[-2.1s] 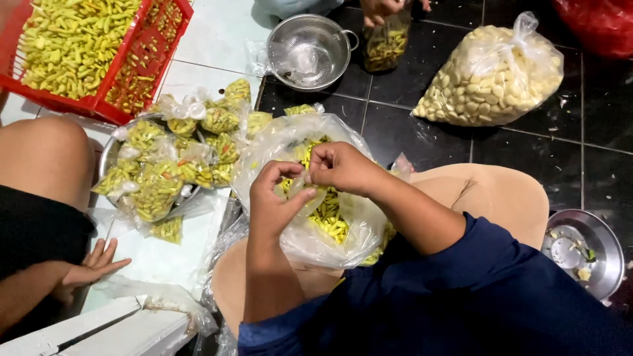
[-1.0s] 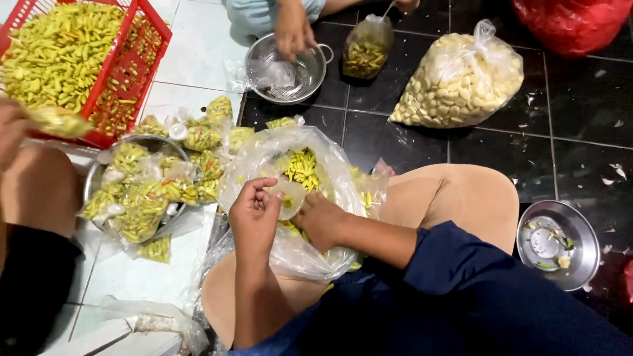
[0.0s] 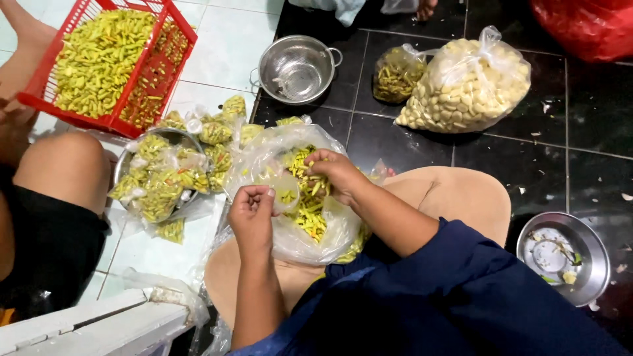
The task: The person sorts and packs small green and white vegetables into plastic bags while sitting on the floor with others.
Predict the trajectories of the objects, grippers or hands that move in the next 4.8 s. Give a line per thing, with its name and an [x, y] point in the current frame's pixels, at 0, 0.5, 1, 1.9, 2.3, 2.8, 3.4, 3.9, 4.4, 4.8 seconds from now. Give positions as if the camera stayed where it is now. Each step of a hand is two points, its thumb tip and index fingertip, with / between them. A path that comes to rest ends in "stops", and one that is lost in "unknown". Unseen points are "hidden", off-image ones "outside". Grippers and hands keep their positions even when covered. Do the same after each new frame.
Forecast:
small clear plastic bag: [283, 194] [290, 191] [287, 192] [267, 195] [282, 197] [279, 197] [291, 187] [287, 190] [304, 191] [321, 217]
handful of green chilies: [315, 180] [294, 161] [275, 163] hidden hidden hidden hidden hidden hidden hidden
handful of green chilies: hidden hidden hidden hidden hidden [310, 197] [292, 151] hidden hidden hidden
left hand: [270, 191]/[267, 190] [276, 183]/[275, 183] [272, 182]/[270, 182] [248, 185]/[244, 185] [270, 198]/[259, 186] [261, 191]/[261, 187] [273, 172]/[278, 169] [267, 171]/[273, 170] [290, 177]/[292, 175] [323, 227]/[317, 196]
right hand: [310, 169]/[306, 160] [284, 174]/[280, 155] [286, 171]/[278, 164] [301, 223]/[299, 209] [317, 235]/[304, 216] [314, 209]/[303, 197] [291, 160]/[287, 144] [288, 171]/[274, 165] [290, 203]/[280, 178] [293, 174]/[290, 180]

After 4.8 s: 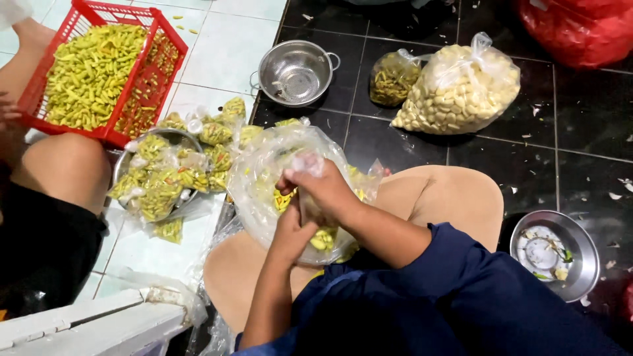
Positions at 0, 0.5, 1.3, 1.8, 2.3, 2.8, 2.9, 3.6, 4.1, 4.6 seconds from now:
small clear plastic bag: [316, 216] [317, 239] [277, 209] [287, 213] [297, 209] [321, 214] [307, 208] [149, 175] [139, 165] [139, 165]
left hand: [319, 226]/[312, 196] [321, 247]/[327, 244] [257, 201]/[262, 203] [280, 207]/[287, 201] [292, 205]/[296, 200] [319, 211]/[326, 221] [287, 203]/[289, 203] [133, 173]/[126, 173] [191, 248]/[181, 239] [120, 286]/[109, 285]
right hand: [287, 173]/[285, 179] [283, 161]/[288, 166] [303, 234]/[302, 247] [300, 209]/[289, 196] [297, 215]/[302, 209] [332, 200]/[332, 195] [348, 168]/[343, 163] [381, 106]/[386, 75] [375, 109]/[378, 83] [313, 173]/[290, 160]

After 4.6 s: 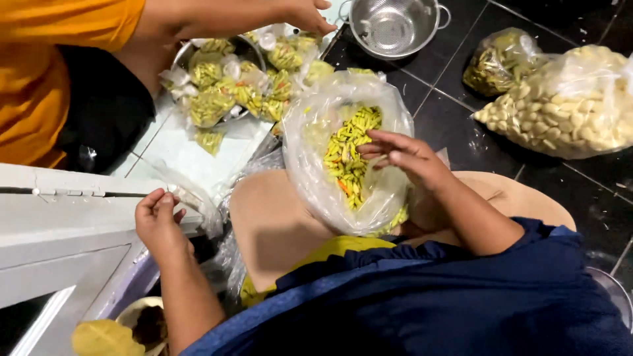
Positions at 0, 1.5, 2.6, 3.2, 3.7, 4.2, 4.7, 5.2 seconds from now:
small clear plastic bag: hidden [247, 194] [372, 190] [376, 192] [371, 209] [352, 189] [366, 183] [362, 170]
left hand: [168, 196]/[158, 192] [248, 214]/[248, 212] [365, 186]/[360, 183] [359, 193]/[368, 193] [353, 196]/[350, 206] [329, 177]/[333, 189] [367, 195]/[359, 188] [348, 198]/[351, 164]
right hand: [394, 154]/[371, 131] [362, 198]/[351, 181] [391, 214]/[385, 196] [389, 188]/[386, 184] [389, 210]/[389, 210] [368, 192]/[362, 185] [387, 173]/[381, 165] [382, 184]/[380, 181]

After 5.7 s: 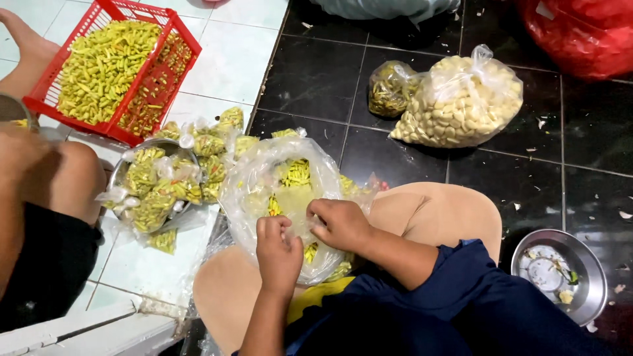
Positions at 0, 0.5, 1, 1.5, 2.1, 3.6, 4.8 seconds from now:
small clear plastic bag: [297, 218] [310, 217] [238, 193] [265, 181] [271, 176] [258, 179] [287, 180]
handful of green chilies: hidden hidden hidden [317, 217] [306, 155] hidden hidden
left hand: [295, 240]/[290, 228] [323, 255]/[317, 208] [268, 198]/[236, 184] [296, 191]/[243, 173] [295, 179]/[270, 168] [285, 177]/[253, 167] [310, 183]/[286, 165]
right hand: [313, 228]/[313, 215] [312, 200]/[315, 203] [304, 215]/[309, 193] [324, 229]/[315, 220] [304, 165]/[298, 143] [313, 202]/[308, 194] [292, 172]/[283, 161]

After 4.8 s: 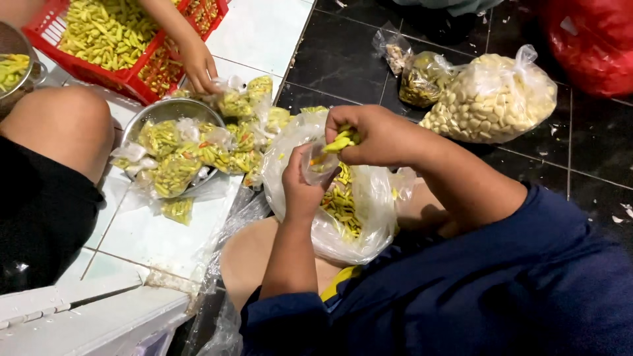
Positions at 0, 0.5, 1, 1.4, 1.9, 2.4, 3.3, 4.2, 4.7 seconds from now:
small clear plastic bag: [318, 164] [320, 165] [323, 165] [308, 168] [303, 181] [313, 183] [321, 195] [317, 200] [301, 195]
large plastic bag of green chilies: [331, 190] [331, 190] [331, 190] [331, 190] [331, 190] [331, 190] [331, 190] [317, 193] [327, 183]
handful of green chilies: [342, 140] [330, 151] hidden hidden hidden hidden hidden hidden hidden
left hand: [343, 170]/[320, 148] [344, 171]/[323, 151] [345, 173]/[320, 147] [332, 176]/[308, 150] [295, 182]/[292, 173] [297, 182]/[297, 186] [306, 197]/[304, 180] [302, 221]/[312, 210] [265, 186]/[245, 163]
right hand: [341, 156]/[331, 142] [339, 159]/[323, 151] [347, 143]/[338, 139] [385, 186]/[390, 186] [395, 190]/[393, 182] [336, 179]/[334, 182] [332, 237]/[326, 234] [317, 152]/[320, 107] [334, 112]/[331, 98]

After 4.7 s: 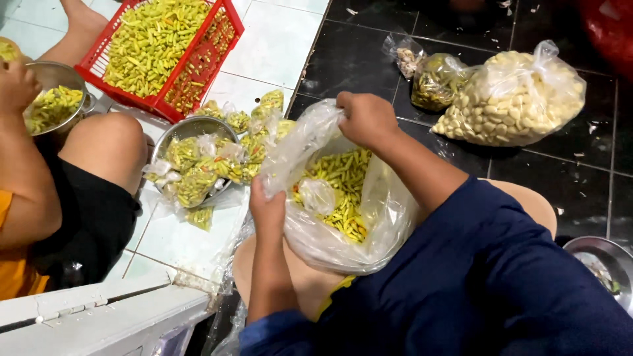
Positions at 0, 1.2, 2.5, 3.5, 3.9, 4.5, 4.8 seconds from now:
small clear plastic bag: [316, 196] [316, 196] [329, 205] [323, 198] [324, 197] [333, 186] [329, 188]
handful of green chilies: hidden hidden hidden hidden [349, 202] [341, 170] hidden
left hand: [283, 193]/[265, 172] [269, 182]/[248, 171] [323, 222]/[314, 214] [315, 198]/[311, 193] [313, 192]/[315, 193] [322, 178]/[328, 182] [314, 177]/[320, 178]
right hand: [344, 121]/[341, 107] [378, 196]/[371, 184] [346, 197]/[346, 200] [345, 237]/[343, 217] [346, 214]/[340, 204] [328, 179]/[327, 163] [337, 174]/[324, 164]

